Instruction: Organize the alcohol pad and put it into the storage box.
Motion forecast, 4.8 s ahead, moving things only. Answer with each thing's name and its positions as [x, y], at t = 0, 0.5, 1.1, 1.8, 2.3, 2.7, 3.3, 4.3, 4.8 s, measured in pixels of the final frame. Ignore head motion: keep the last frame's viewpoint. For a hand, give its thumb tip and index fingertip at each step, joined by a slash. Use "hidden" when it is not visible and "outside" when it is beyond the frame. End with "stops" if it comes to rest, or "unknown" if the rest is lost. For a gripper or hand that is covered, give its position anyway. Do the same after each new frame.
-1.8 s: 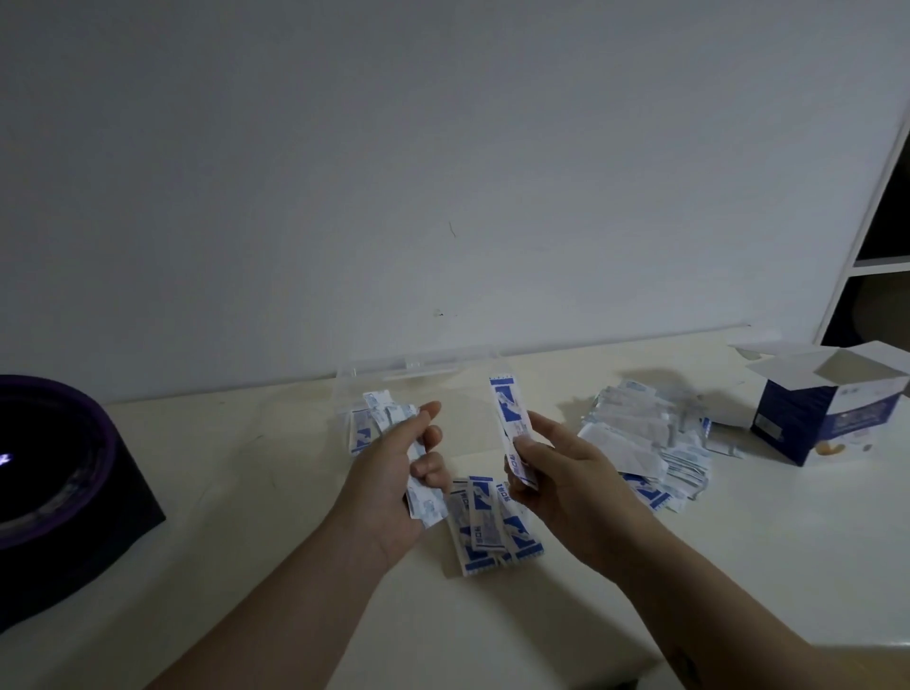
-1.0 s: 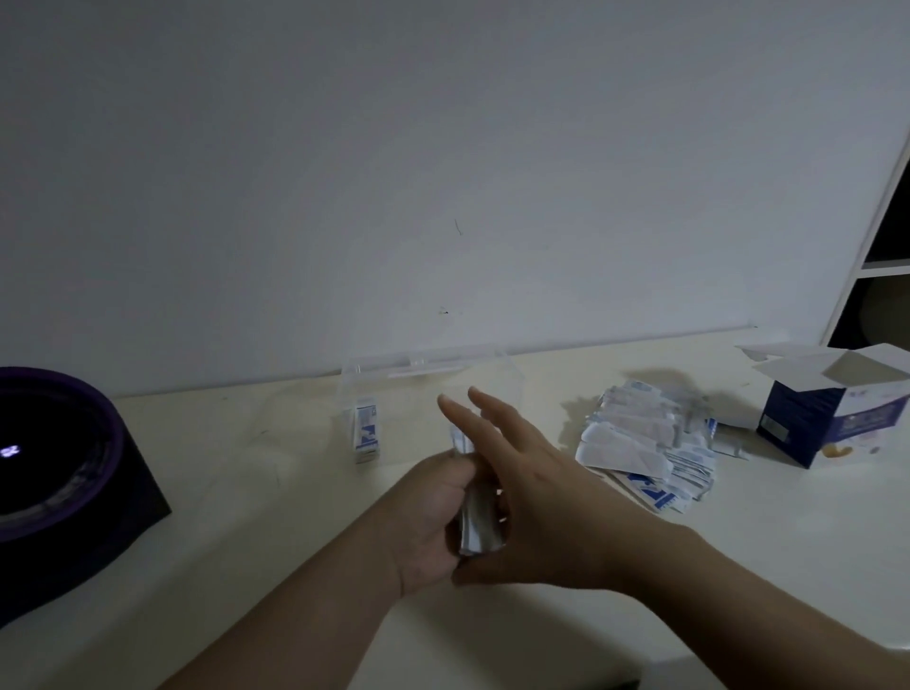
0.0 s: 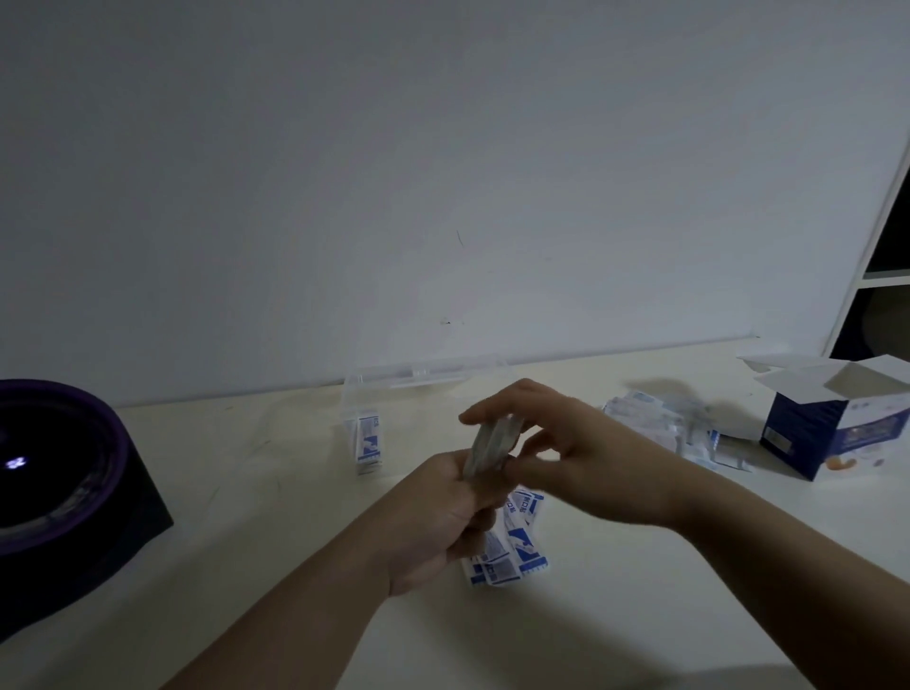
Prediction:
stack of pale patterned packets: [488, 454] [476, 433] [470, 414] [408, 330] [421, 404] [401, 435] [393, 447] stops
left hand: [519, 474]/[514, 485] [519, 468]/[516, 458] [506, 438]/[503, 449] [455, 375]/[469, 337] [363, 392]/[370, 389] [362, 400]/[363, 388] [361, 402]/[364, 386] [351, 388]/[346, 369] [446, 481]/[454, 425]
right hand: [496, 458]/[456, 416] [461, 414]/[457, 390] [455, 413]/[446, 374] [412, 352]/[402, 351] [421, 403]/[435, 406] [409, 437]/[409, 428] [393, 437]/[398, 443] [459, 551]/[442, 456] [470, 536]/[475, 506]

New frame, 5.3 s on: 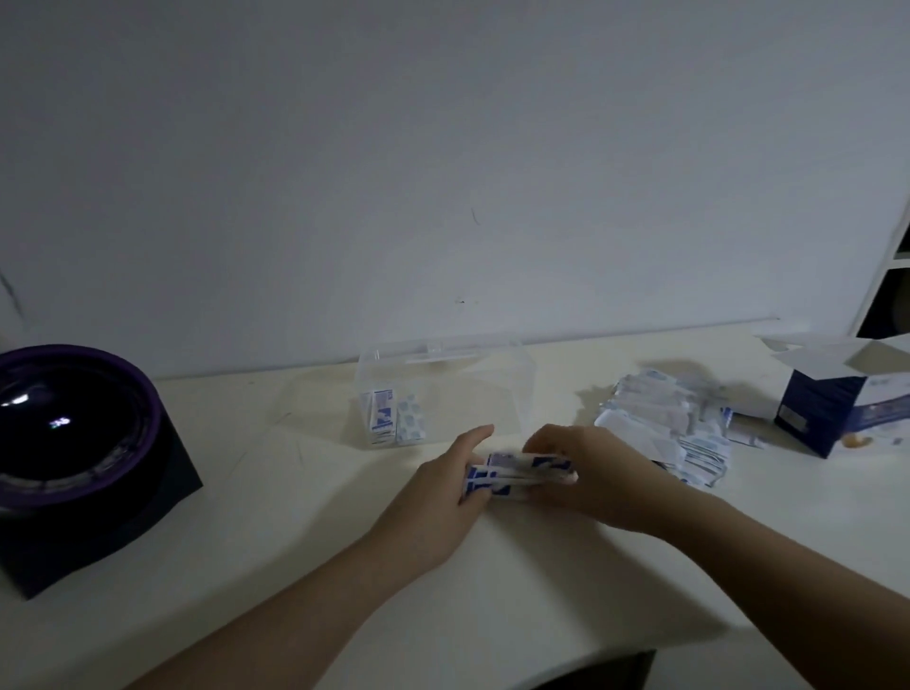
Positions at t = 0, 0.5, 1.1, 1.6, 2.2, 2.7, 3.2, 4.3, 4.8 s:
stack of blue and white packets: [519, 475] [523, 482] [511, 486] [522, 497] [525, 498] [520, 499] hidden [446, 409] [444, 417]
left hand: [489, 481]/[501, 417] [486, 479]/[517, 423] [468, 481]/[514, 444] [495, 489]/[515, 439] [470, 517]/[522, 431] [476, 518]/[519, 423] [443, 377]/[462, 273] [378, 367]/[392, 354] [378, 366]/[392, 358]
right hand: [521, 490]/[518, 447] [537, 456]/[538, 450] [537, 474]/[533, 478] [531, 505]/[522, 469] [536, 498]/[513, 424] [528, 489]/[488, 447] [454, 353]/[441, 347] [444, 403]/[453, 403] [439, 406]/[445, 411]

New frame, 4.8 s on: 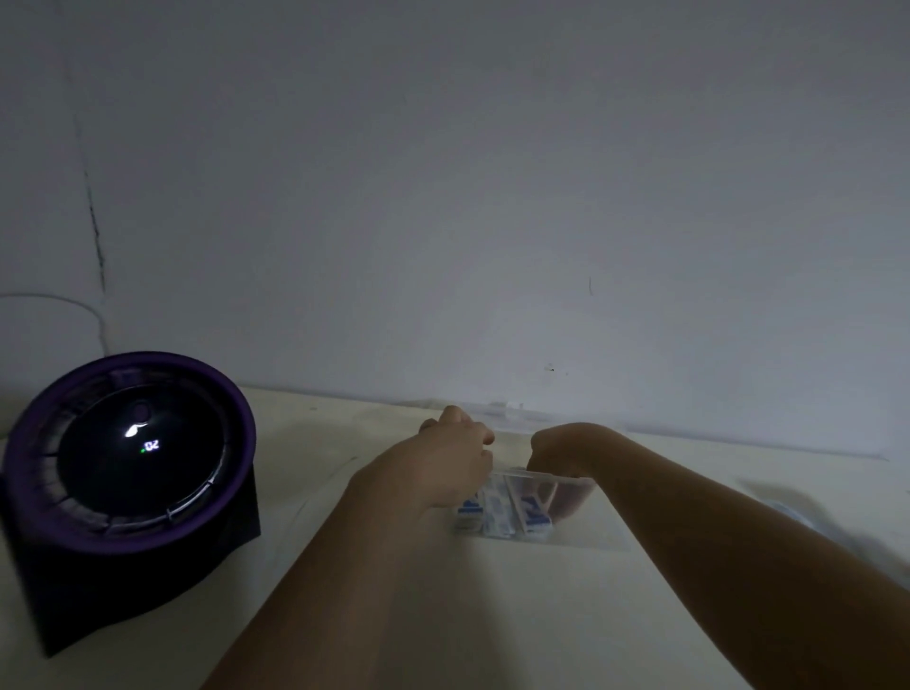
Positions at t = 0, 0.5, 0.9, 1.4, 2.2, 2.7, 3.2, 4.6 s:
thin stack of pale patterned packets: hidden hidden hidden hidden [622, 578] [628, 575] [615, 564] [645, 603]
thin stack of blue and white packets: hidden hidden hidden [810, 581] [676, 572] [680, 615] [685, 596] [702, 595]
left hand: [487, 441]/[493, 428] [483, 429]/[492, 421] [503, 436]/[498, 422] [698, 558]/[705, 545] [640, 573]/[665, 567] [674, 622]/[666, 607] [659, 600]/[650, 596] [627, 576]/[666, 594]
right hand: [532, 495]/[533, 499] [564, 411]/[554, 394] [757, 571]/[742, 537] [803, 585]/[850, 617] [674, 588]/[658, 602] [668, 586]/[675, 595] [688, 600]/[682, 618] [681, 592]/[662, 602]

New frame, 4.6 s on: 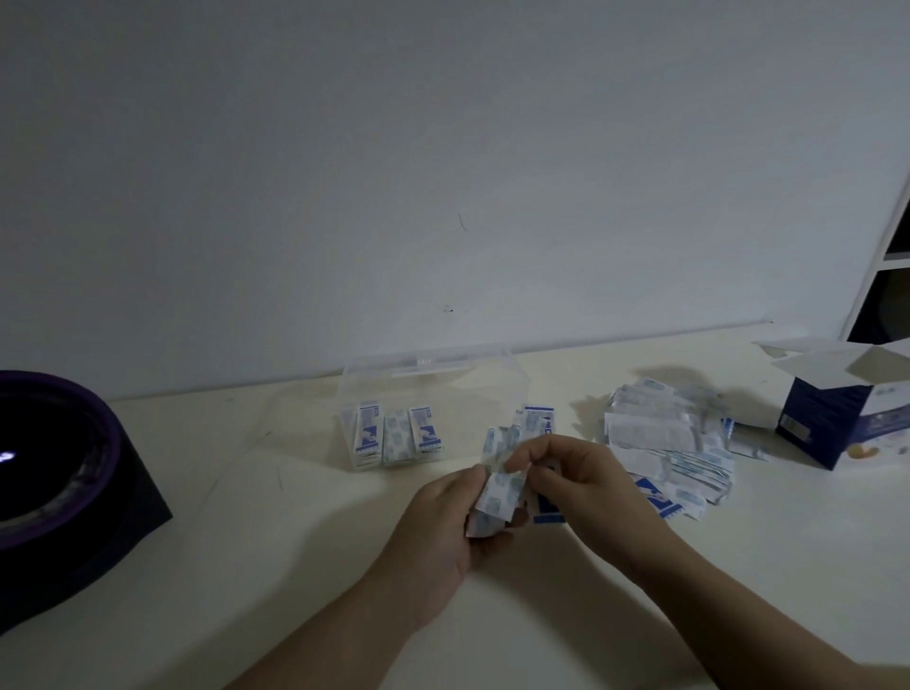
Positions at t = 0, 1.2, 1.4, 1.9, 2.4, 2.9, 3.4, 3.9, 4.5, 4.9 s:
thin stack of pale patterned packets: [498, 482] [457, 451] [473, 455] [495, 463] [347, 293] [339, 354] [342, 363] [326, 345] [337, 329] [328, 317]
thin stack of blue and white packets: [542, 464] [533, 483] [550, 488] [536, 500] [458, 308] [422, 405] [428, 430] stops
left hand: [484, 465]/[517, 471] [475, 449]/[500, 441] [491, 455]/[519, 456] [520, 462]/[532, 484] [381, 292]/[401, 289] [357, 356]/[362, 359] [353, 368]/[361, 377] [344, 347]/[357, 355] [370, 342]/[391, 343] [364, 328]/[390, 335]
right hand: [529, 467]/[505, 477] [512, 476]/[507, 494] [524, 479]/[516, 491] [521, 481]/[532, 508] [465, 298]/[463, 315] [426, 400]/[440, 403] [429, 413]/[438, 412] [430, 392]/[430, 387] [363, 293]/[330, 278] [350, 303]/[341, 294]

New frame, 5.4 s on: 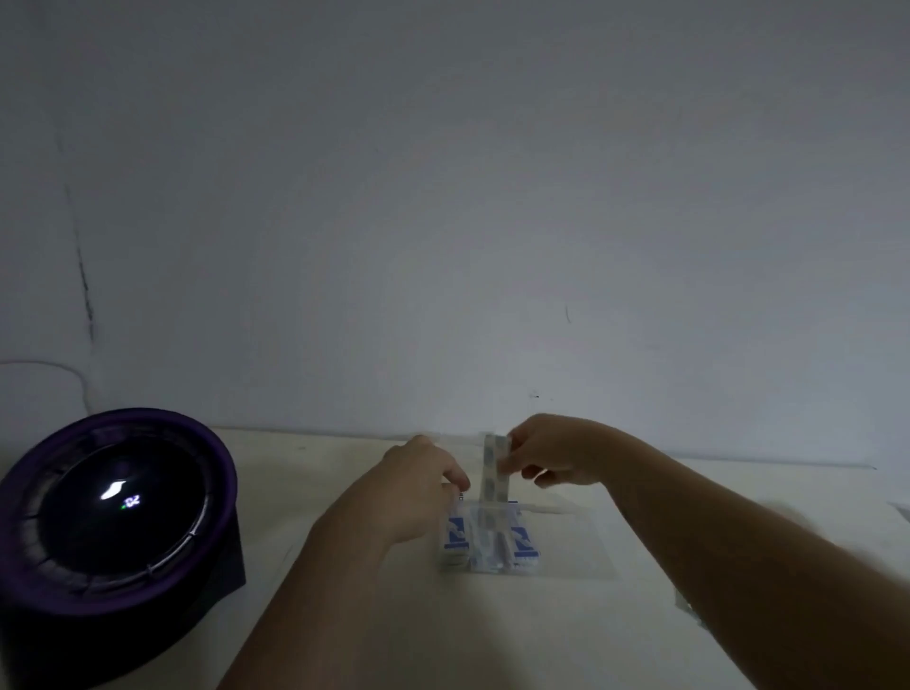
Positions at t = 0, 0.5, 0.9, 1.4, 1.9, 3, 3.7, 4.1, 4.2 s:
thin stack of pale patterned packets: [495, 484] [485, 524] [487, 533] stops
bunch of blue and white packets: hidden hidden hidden hidden [760, 604] [616, 627] [615, 631] [602, 630] [602, 630]
left hand: [456, 474]/[472, 475] [455, 477]/[471, 477] [460, 476]/[469, 476] [514, 499]/[515, 470] [687, 616]/[702, 600] [650, 604]/[675, 603] [626, 591]/[669, 607] [617, 591]/[653, 597] [624, 592]/[656, 599]
right hand: [501, 471]/[498, 470] [488, 499]/[488, 491] [495, 457]/[489, 439] [715, 592]/[696, 558] [775, 625]/[774, 627] [768, 636]/[765, 630] [781, 606]/[774, 567] [792, 582]/[784, 558] [790, 558]/[786, 533]

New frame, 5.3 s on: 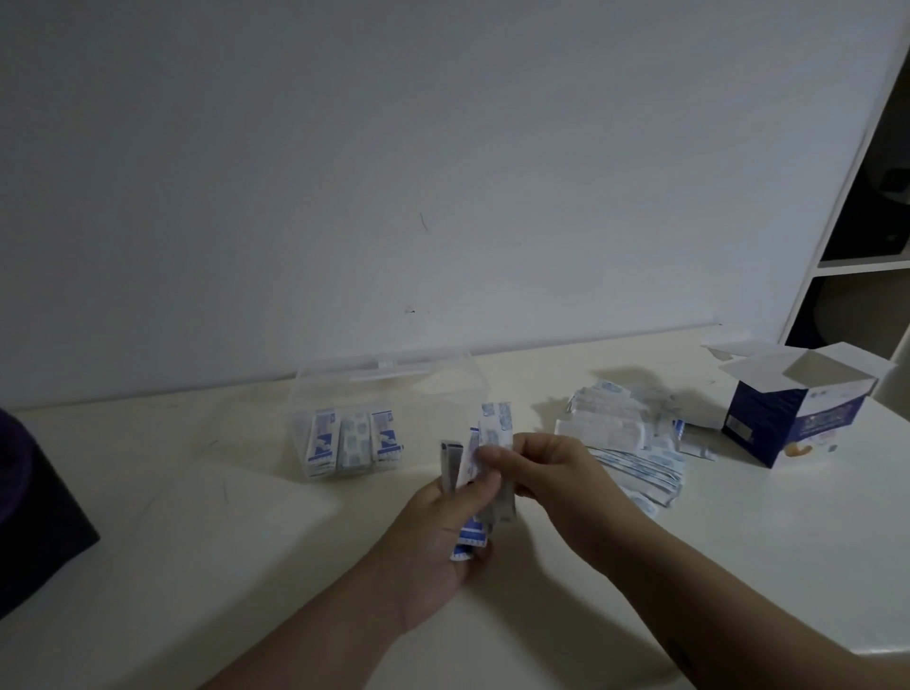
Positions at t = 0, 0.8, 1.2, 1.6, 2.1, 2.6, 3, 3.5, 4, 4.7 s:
bunch of blue and white packets: [461, 501] [431, 480] [402, 465] [410, 469] [413, 470] [447, 473] [445, 475] [434, 478] [427, 478] [444, 475]
pale patterned packet: [498, 458] [500, 542] [500, 542] [500, 542] [500, 542] [500, 542] [500, 542] [500, 542] [500, 542] hidden
pale patterned packet: hidden [607, 495] [495, 521] [483, 553] [483, 553] [483, 553] [483, 553] [483, 553] [483, 553] hidden
blue packet with white back: [597, 432] [597, 432] [597, 432] [600, 430] [612, 396] [461, 458] [466, 461] [444, 473] [432, 473] hidden
blue packet with white back: hidden hidden hidden hidden hidden hidden hidden [597, 428] [603, 428] [455, 474]
left hand: [504, 471]/[518, 465] [436, 445]/[465, 437] [407, 434]/[431, 419] [420, 441]/[445, 429] [420, 440]/[445, 430] [472, 445]/[482, 472] [474, 460]/[480, 458] [450, 457]/[469, 438] [444, 460]/[461, 438] [473, 444]/[490, 450]
right hand: [473, 445]/[483, 478] [583, 497]/[583, 462] [463, 516]/[477, 467] [598, 449]/[608, 412] [613, 398]/[625, 422] [484, 482]/[474, 474] [574, 425]/[580, 396] [607, 441]/[606, 456] [599, 418]/[597, 431] [455, 447]/[434, 476]

